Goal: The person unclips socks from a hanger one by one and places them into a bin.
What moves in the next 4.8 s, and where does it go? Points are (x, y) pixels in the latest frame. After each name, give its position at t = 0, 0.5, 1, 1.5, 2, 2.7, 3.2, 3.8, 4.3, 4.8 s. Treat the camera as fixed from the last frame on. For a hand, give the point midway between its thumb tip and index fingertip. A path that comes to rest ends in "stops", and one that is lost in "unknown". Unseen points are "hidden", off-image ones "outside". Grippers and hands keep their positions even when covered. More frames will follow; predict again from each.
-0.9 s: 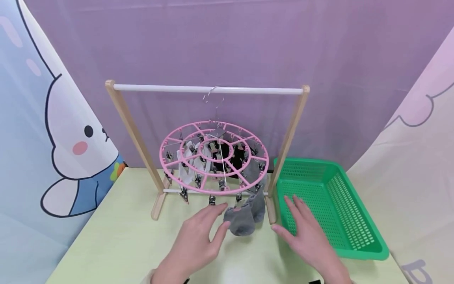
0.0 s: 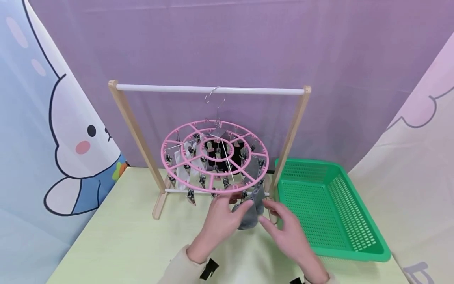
gray sock: (248, 216) (249, 224) (247, 233) (239, 238) (236, 239) (239, 239) (259, 231) (285, 212) (305, 201) (313, 207)
left hand: (249, 194) (250, 196) (246, 200) (242, 204) (238, 205) (230, 203) (222, 200) (215, 198) (206, 192) (205, 191)
right hand: (259, 210) (253, 209) (245, 218) (237, 221) (233, 220) (237, 225) (260, 219) (294, 199) (317, 190) (313, 195)

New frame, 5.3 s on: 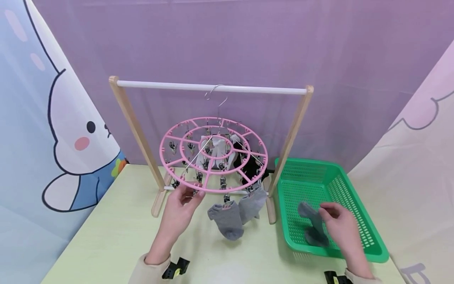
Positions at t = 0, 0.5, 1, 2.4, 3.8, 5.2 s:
gray sock: (314, 223) (317, 239) stops
gray sock: (228, 220) (228, 220) (228, 220) (226, 224) (231, 231) (228, 239)
left hand: (201, 189) (200, 191) (200, 191) (200, 195) (226, 199) (222, 203)
right hand: (318, 207) (298, 201) (266, 204) (232, 217) (230, 221) (226, 222)

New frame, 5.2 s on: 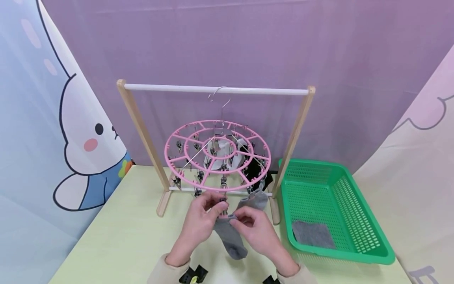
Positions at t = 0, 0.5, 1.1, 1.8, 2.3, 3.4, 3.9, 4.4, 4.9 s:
gray sock: (231, 237) (238, 237) (261, 226) (291, 207) (305, 210) (301, 230) stops
left hand: (226, 203) (218, 199) (210, 195) (201, 193) (197, 192) stops
right hand: (229, 221) (238, 223) (263, 211) (304, 192) (314, 193) (313, 210) (282, 204) (253, 207) (237, 210)

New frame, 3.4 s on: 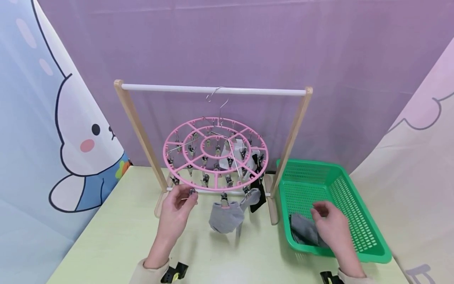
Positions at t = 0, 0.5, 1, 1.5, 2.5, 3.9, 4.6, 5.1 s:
gray sock: (226, 217) (226, 217) (226, 217) (226, 217) (223, 220) (222, 227) (222, 228) (225, 230)
left hand: (195, 192) (195, 192) (195, 192) (195, 192) (189, 196) (222, 199) (222, 203) (218, 202)
right hand: (311, 208) (280, 202) (253, 207) (236, 210) (230, 212) (227, 212) stops

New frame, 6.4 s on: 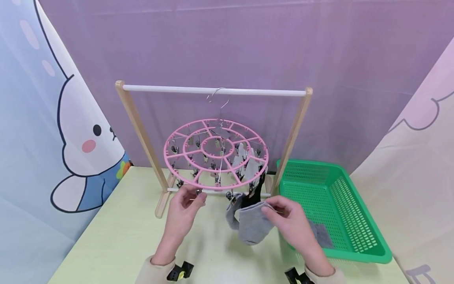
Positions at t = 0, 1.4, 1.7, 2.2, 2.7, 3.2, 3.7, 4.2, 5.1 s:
gray sock: (255, 223) (304, 207) (311, 208) (311, 214) (313, 216) (328, 224) stops
left hand: (203, 193) (195, 190) (195, 190) (195, 191) (195, 191) (196, 191) (196, 190) (196, 191) (214, 204)
right hand: (260, 207) (316, 190) (317, 191) (313, 199) (316, 198) (301, 193) (283, 196) (264, 201) (252, 204)

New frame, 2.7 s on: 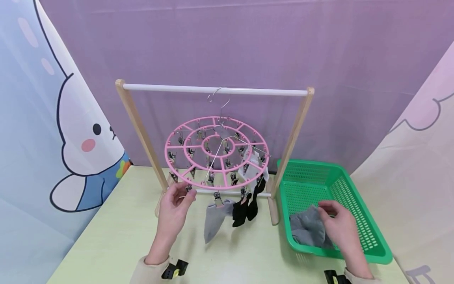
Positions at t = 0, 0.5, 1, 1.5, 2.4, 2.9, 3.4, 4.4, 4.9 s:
gray sock: (309, 225) (322, 235) stops
light gray sock: (216, 219) (216, 219) (216, 219) (216, 219) (216, 219) (216, 219) (216, 219) (220, 226) (221, 228)
left hand: (192, 189) (192, 188) (193, 188) (192, 188) (207, 203) (226, 197) (224, 195) (222, 197) (225, 200)
right hand: (317, 206) (299, 200) (279, 201) (259, 205) (246, 206) (245, 207) (244, 207) (233, 213) (231, 217)

